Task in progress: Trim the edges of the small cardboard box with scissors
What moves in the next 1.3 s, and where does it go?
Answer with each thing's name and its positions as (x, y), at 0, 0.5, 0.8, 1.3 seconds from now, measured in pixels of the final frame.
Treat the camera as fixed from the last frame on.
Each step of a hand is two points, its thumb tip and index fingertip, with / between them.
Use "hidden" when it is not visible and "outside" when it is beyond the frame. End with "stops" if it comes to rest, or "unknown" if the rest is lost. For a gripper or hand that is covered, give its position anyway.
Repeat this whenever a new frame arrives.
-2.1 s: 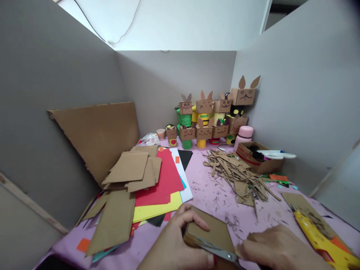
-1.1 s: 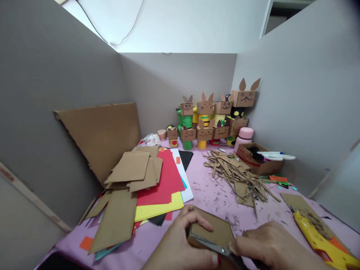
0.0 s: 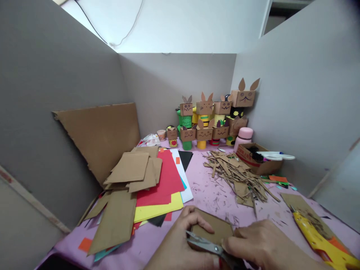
black-handled scissors: (217, 249) (215, 246) (217, 249) (230, 238)
right hand: outside (231, 264)/(239, 269) outside/(241, 268) (230, 259)/(230, 248)

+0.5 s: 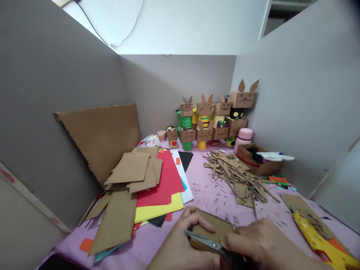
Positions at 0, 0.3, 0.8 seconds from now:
black-handled scissors: (215, 246) (218, 249) (231, 238)
left hand: outside/(211, 236) outside/(213, 236) (225, 268)/(213, 233)
right hand: (231, 264)/(239, 269) outside/(242, 268) (230, 259)/(231, 248)

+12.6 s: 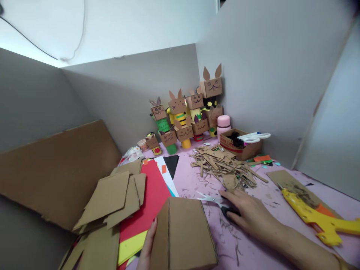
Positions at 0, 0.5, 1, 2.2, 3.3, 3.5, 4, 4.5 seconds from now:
small cardboard box: hidden (191, 253) (207, 223) (203, 227) (211, 231) (204, 237) (208, 239) (225, 247)
black-handled scissors: (220, 203) (229, 195) (238, 201) stops
right hand: (232, 212)/(218, 195) (238, 208)/(227, 208) (234, 245)/(209, 191) (226, 234)/(212, 192) (233, 249)/(209, 194) (230, 229)/(211, 191) (227, 216)/(209, 192) (239, 212)/(209, 200)

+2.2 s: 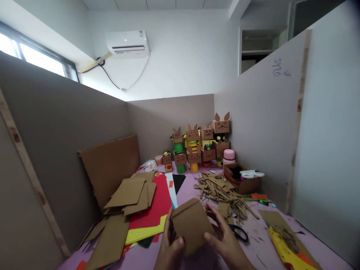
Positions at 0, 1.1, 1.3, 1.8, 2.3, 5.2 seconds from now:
small cardboard box: (192, 227) (197, 232) (191, 235) (194, 240) (203, 241) (188, 254)
left hand: (181, 236)/(170, 209) (169, 226)/(174, 211) (182, 229)/(178, 214) (170, 224)/(177, 214) (197, 265)/(185, 224) unknown
right hand: (206, 234)/(205, 206) (206, 238)/(202, 207) (209, 230)/(205, 206) (209, 221)/(203, 207) (218, 220)/(201, 211) (205, 239)/(195, 220)

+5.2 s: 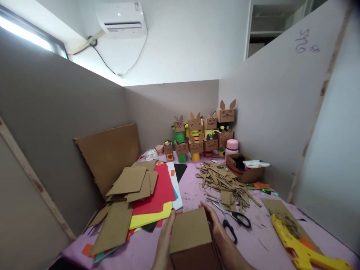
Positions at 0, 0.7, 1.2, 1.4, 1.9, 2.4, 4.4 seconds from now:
small cardboard box: (192, 240) (199, 237) (204, 236) (206, 233) (207, 224) (204, 221) (196, 226)
right hand: (211, 226)/(198, 207) (210, 226)/(205, 202) (212, 220)/(209, 200) (219, 209)/(214, 197) (222, 205)/(214, 199) (220, 207)/(209, 201) (214, 220)/(203, 200)

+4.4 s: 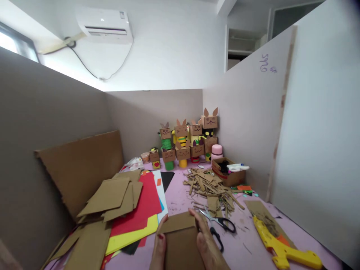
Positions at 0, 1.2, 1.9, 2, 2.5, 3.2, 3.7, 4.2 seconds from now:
small cardboard box: (182, 241) (187, 253) (181, 253) (180, 251) (184, 251) (180, 244) (171, 241) (186, 232)
left hand: (156, 229)/(164, 214) (165, 228)/(170, 221) (163, 227)/(168, 221) (163, 227)/(167, 220) (165, 227)/(170, 220) (163, 229)/(175, 226) (152, 226)/(171, 225) (159, 233)/(161, 212)

